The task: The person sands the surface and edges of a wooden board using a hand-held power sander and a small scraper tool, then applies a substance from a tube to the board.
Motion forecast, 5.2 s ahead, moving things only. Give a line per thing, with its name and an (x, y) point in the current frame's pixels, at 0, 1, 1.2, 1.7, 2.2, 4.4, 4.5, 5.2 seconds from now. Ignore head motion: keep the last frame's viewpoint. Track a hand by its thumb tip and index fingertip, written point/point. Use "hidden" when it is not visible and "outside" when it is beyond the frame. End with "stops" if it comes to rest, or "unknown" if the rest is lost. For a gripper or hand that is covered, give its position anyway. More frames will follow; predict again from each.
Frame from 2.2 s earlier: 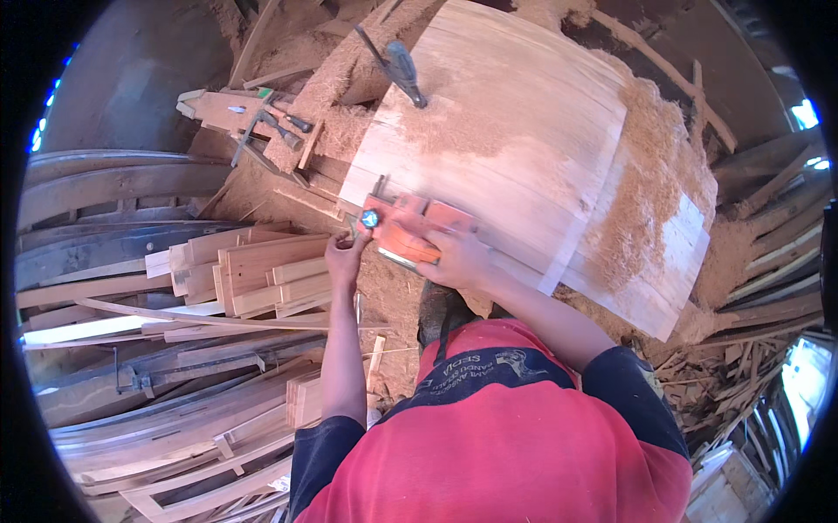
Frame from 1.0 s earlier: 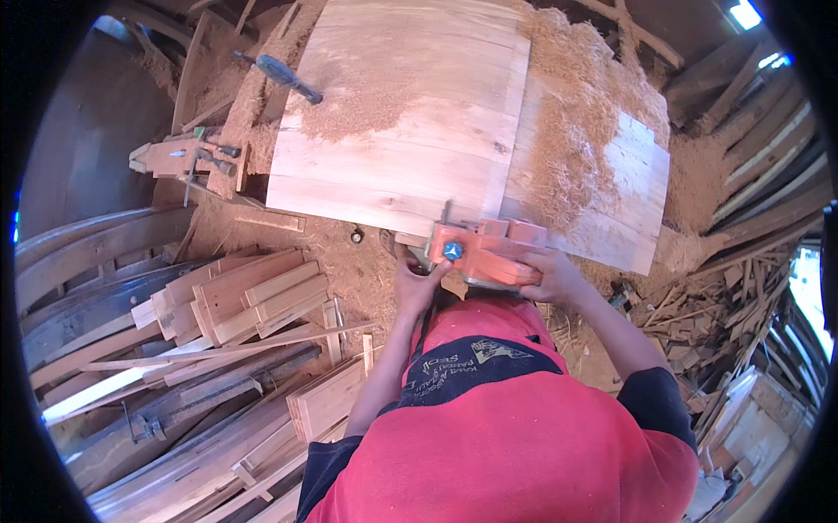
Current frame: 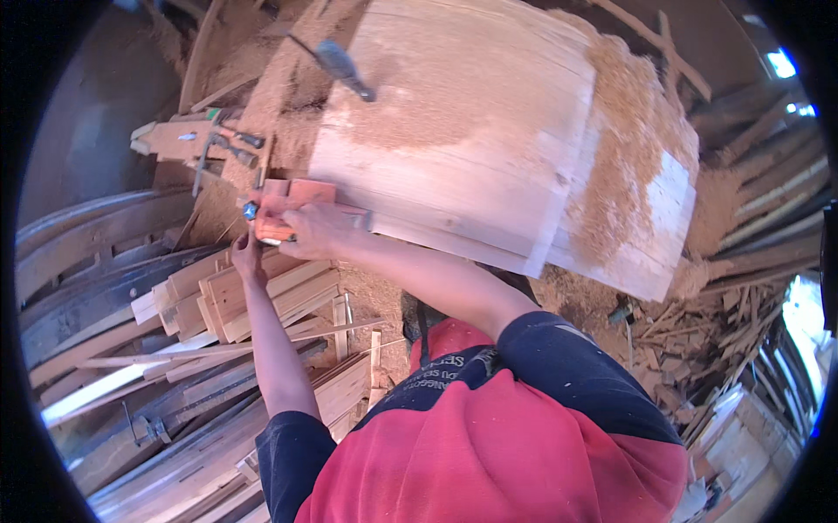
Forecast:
orange electric hand planer: (288, 213) (462, 257) (402, 240) (291, 212) (499, 270) (410, 240) (385, 231) (432, 241)
left hand: (253, 227)/(254, 231) (416, 263)/(388, 261) (356, 247)/(333, 248) (256, 225)/(255, 230) (446, 273)/(424, 277) (386, 247)/(353, 241) (362, 239)/(331, 236) (403, 249)/(363, 242)
right hand: (287, 249)/(300, 229) (490, 301)/(490, 273) (421, 281)/(422, 255) (290, 250)/(303, 230) (523, 308)/(525, 282) (439, 269)/(442, 255) (409, 259)/(412, 246) (460, 268)/(464, 249)

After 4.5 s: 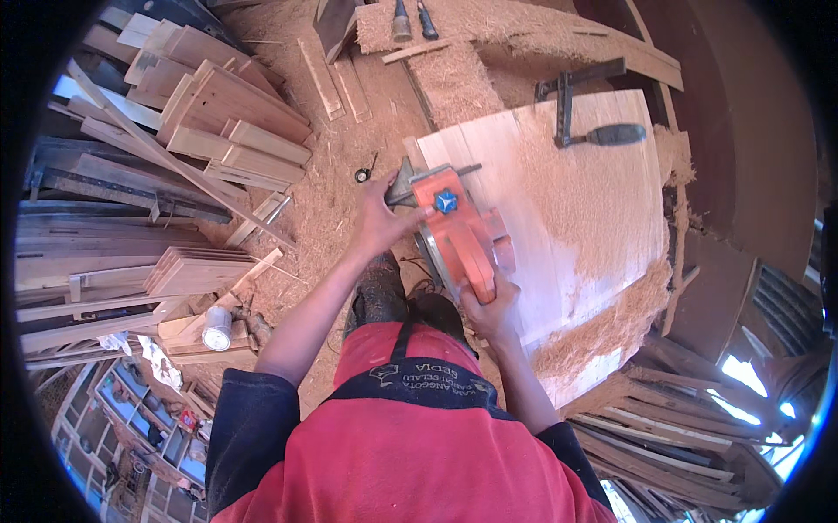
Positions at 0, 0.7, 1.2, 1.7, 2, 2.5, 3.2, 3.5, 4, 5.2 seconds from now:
orange electric hand planer: (460, 235) (481, 278) (478, 275) (422, 134) (488, 296) (454, 194) (494, 312) (469, 234) (462, 203) (475, 248)
left hand: (427, 216)/(394, 176) (452, 259)/(416, 213) (449, 256)/(410, 211) (395, 112)/(363, 90) (458, 272)/(422, 231) (420, 167)/(383, 136) (468, 295)/(432, 252) (435, 207)/(396, 170) (428, 173)/(398, 139) (442, 211)/(408, 171)
right hand: (466, 281)/(474, 273) (482, 317)/(495, 306) (484, 319)/(492, 304) (431, 171)/(446, 158) (490, 333)/(501, 325) (460, 238)/(470, 227) (501, 354)/(506, 342) (478, 279)/(484, 267) (469, 242)/(483, 233) (478, 281)/(493, 267)

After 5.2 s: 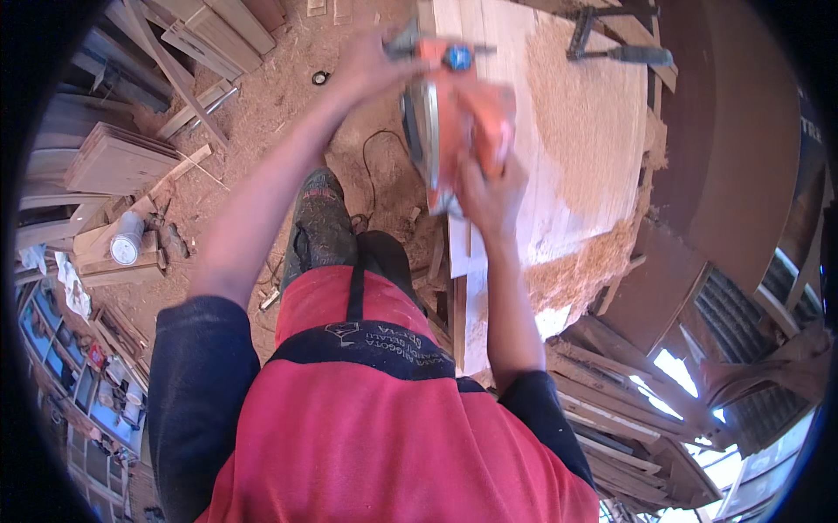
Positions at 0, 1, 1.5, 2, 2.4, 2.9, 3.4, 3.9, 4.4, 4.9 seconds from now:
orange electric hand planer: (461, 120) (457, 84) (461, 70) (464, 283) (462, 174) (450, 24) (456, 83) (457, 283) (439, 25) (458, 255)
left hand: (434, 69)/(403, 29) (424, 44)/(387, 7) (430, 9)/outside (441, 261)/(412, 205) (430, 140)/(396, 86) outside (429, 35)/(396, 1) (434, 254)/(408, 201) outside (433, 224)/(407, 172)
right hand: (459, 156)/(478, 147) (457, 129)/(469, 117) (459, 93)/(473, 88) (460, 326)/(467, 316) (463, 229)/(470, 218) (453, 55)/(463, 50) (454, 120)/(472, 97) (444, 331)/(460, 308) (435, 43)/(456, 32) (448, 302)/(462, 290)

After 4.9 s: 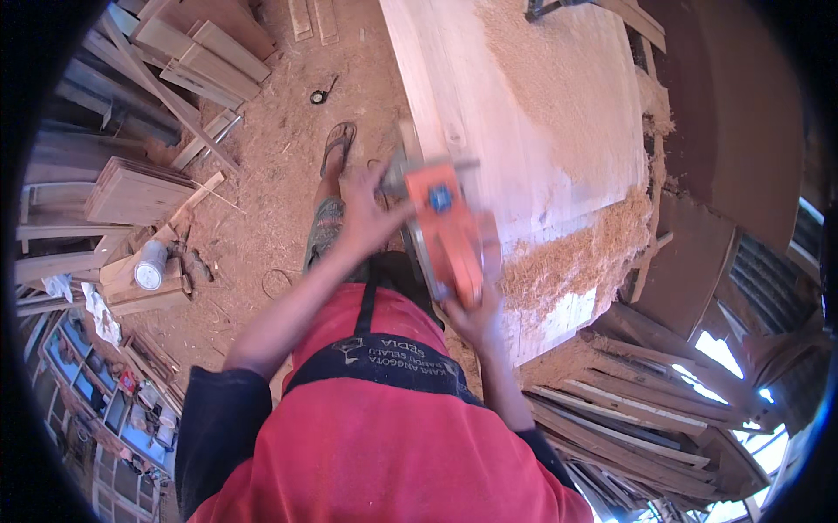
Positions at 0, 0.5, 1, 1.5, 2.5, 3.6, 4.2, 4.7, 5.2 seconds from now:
orange electric hand planer: (450, 235) (433, 176) (391, 20) (457, 285) (421, 105) (390, 9) (457, 271) (433, 180) outside
left hand: (418, 206)/(388, 159) (395, 146)/(369, 103) outside (430, 262)/(399, 211) (381, 63)/(363, 40) outside (424, 239)/(395, 191) (396, 150)/(366, 108) outside
right hand: (447, 289)/(460, 274) (428, 242)/(450, 208) (374, 25)/(395, 5) (454, 336)/(467, 318) (414, 138)/(435, 121) (375, 20)/outside (454, 319)/(467, 301) (430, 241)/(449, 217) outside

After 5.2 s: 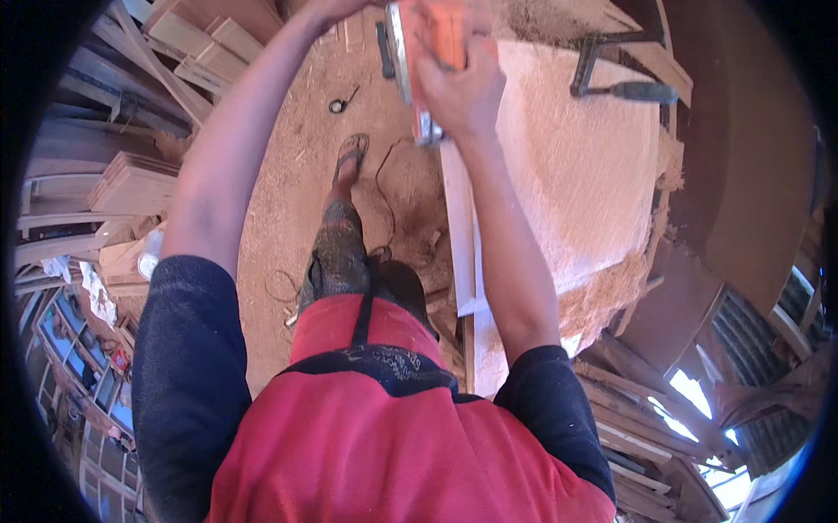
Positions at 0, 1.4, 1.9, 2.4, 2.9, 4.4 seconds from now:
orange electric hand planer: (432, 46) (437, 79) (459, 250) (463, 305) (441, 110) (449, 138)
left hand: outside (401, 37)/(373, 5) (430, 209)/(412, 167) (438, 282)/(414, 229) (409, 69)/(384, 37) (416, 101)/(384, 54)
right hand: (419, 57)/(448, 45) (423, 108)/(454, 77) (451, 297)/(469, 282) (452, 351)/(466, 337) (440, 161)/(454, 146) (444, 195)/(460, 179)

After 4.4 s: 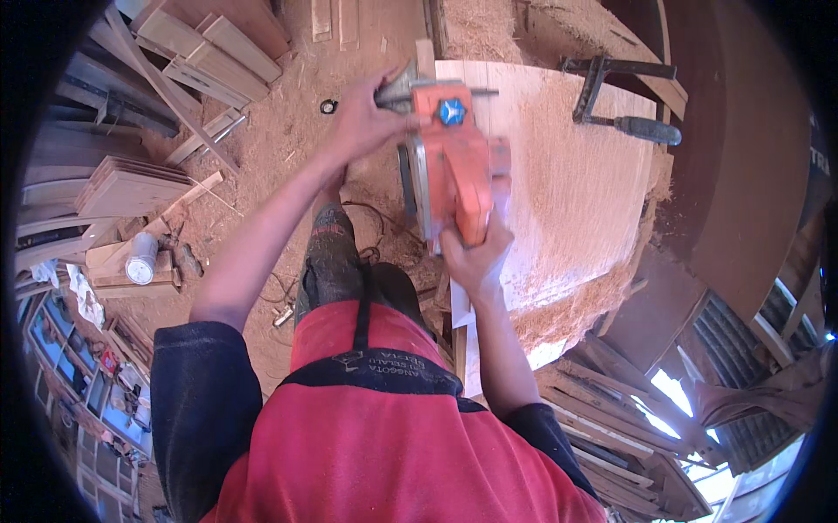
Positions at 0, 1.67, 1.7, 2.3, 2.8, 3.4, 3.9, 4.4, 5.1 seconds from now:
orange electric hand planer: (457, 166) (461, 120) (459, 109) (463, 308) (465, 328) (463, 182) (450, 76) (394, 333) (483, 417)
left hand: (426, 125)/(394, 70) (427, 83)/(398, 27) (429, 72)/(403, 20) (444, 274)/(426, 216) (445, 309)/(425, 257) (435, 150)/(407, 86) (408, 14)/outside (359, 308)/(338, 274) (434, 50)/(432, 55)
right hand: (450, 224)/(466, 209) (457, 176)/(470, 161) (458, 163)/(471, 149) (462, 343)/(472, 331) (460, 365)/(467, 354) (462, 248)/(470, 226) (449, 114)/(468, 102) (410, 368)/(417, 361) (511, 453)/(500, 432)

